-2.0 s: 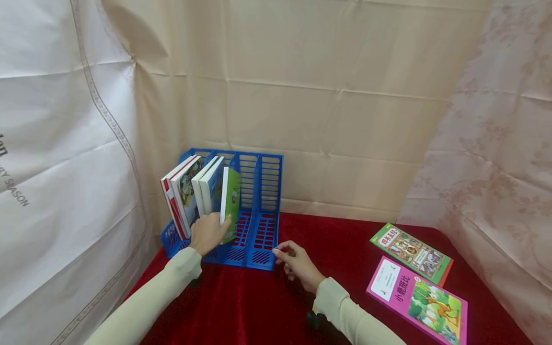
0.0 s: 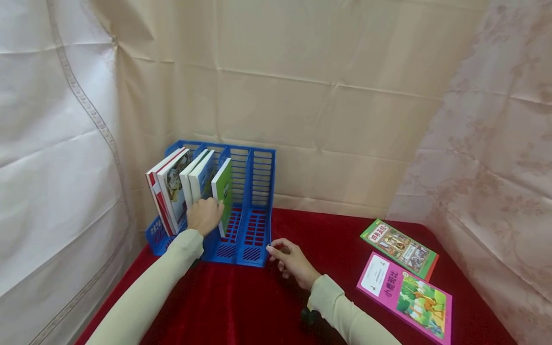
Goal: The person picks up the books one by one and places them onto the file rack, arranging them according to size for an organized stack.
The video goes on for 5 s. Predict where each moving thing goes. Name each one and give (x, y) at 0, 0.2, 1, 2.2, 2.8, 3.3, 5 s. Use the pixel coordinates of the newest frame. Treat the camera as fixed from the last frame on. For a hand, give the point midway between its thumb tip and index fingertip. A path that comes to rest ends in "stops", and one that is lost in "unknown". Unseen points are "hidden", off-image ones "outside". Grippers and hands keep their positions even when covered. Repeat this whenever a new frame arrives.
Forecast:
left hand: (220, 210) (220, 213) (246, 217) (285, 228) (296, 236) (307, 243) (338, 274)
right hand: (270, 247) (269, 247) (288, 241) (318, 246) (331, 248) (345, 252) (394, 271)

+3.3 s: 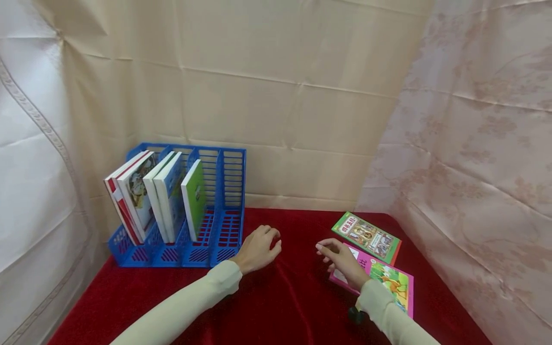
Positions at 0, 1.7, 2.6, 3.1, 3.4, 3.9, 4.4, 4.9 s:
pink book with deer illustration: (377, 281) (377, 281) (375, 288) (364, 275) (357, 267) (345, 253) (328, 247) (309, 250)
left hand: (281, 240) (312, 268) (311, 270) (308, 267) (307, 268) (319, 273) (332, 265) (321, 257)
right hand: (318, 245) (363, 260) (396, 286) unknown

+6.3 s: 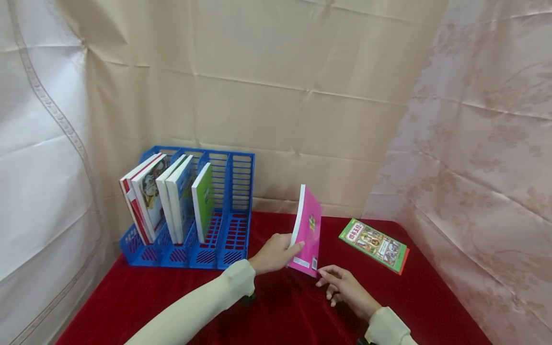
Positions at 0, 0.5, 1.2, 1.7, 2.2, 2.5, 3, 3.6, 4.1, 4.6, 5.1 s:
pink book with deer illustration: (307, 231) (293, 222) (270, 216) (259, 210) (253, 209) (247, 208) (242, 208) (228, 206) (211, 199) (196, 198) (195, 193)
left hand: (306, 243) (292, 238) (269, 232) (258, 227) (253, 226) (248, 225) (242, 226) (227, 224) (210, 221) (197, 218) (193, 217)
right hand: (319, 272) (307, 269) (288, 265) (273, 262) (260, 258) (251, 256) (249, 253) (247, 247) stops

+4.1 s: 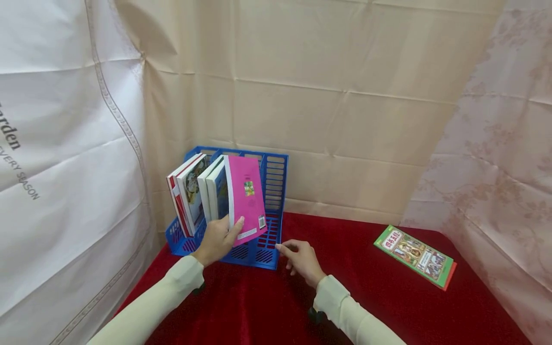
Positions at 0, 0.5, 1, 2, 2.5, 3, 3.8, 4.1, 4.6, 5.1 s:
pink book with deer illustration: (246, 197) (232, 195) (232, 191) (241, 196) stops
left hand: (244, 218) (232, 215) (229, 214) (236, 217) (239, 214) (242, 221) (271, 221) (290, 227) (313, 243) (324, 254)
right hand: (279, 247) (279, 247) (279, 247) (281, 247) (281, 246) (281, 246) (290, 252) (310, 251) (341, 257) (373, 259)

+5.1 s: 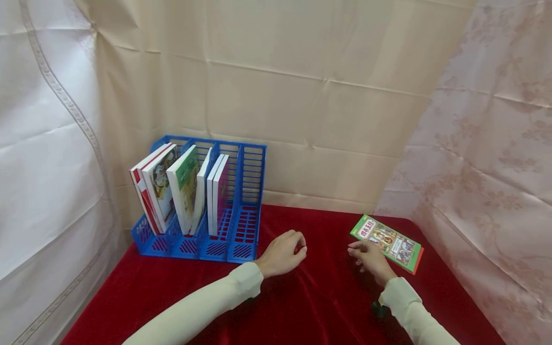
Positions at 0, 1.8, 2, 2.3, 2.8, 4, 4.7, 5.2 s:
green book with illustrated cover: (386, 242) (388, 241) (391, 236) (388, 242) (374, 272) (365, 274) (340, 246) (335, 248)
left hand: (305, 249) (301, 259) (300, 258) (301, 258) (303, 258) (304, 260) (329, 267) (327, 270)
right hand: (350, 249) (406, 269) (410, 267) (411, 262) (408, 267) (392, 275) (366, 263) (356, 265)

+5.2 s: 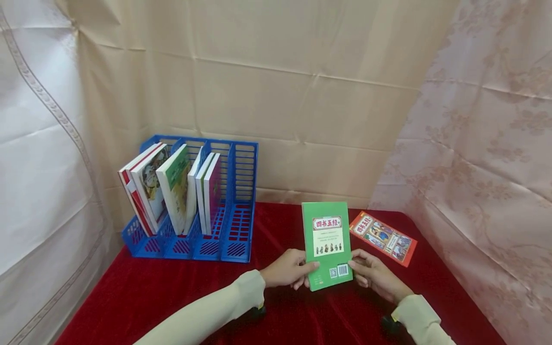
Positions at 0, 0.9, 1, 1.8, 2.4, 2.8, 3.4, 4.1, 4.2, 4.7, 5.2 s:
green book with illustrated cover: (328, 244) (282, 216) (278, 214) (235, 201) (219, 195) (220, 198) (224, 198) (229, 188) stops
left hand: (321, 266) (282, 239) (278, 237) (237, 224) (224, 220) (222, 222) (225, 219) (227, 212) (228, 211) (231, 213) (231, 208)
right hand: (350, 260) (340, 252) (339, 251) (319, 258) (288, 254) (268, 252) (253, 247) stops

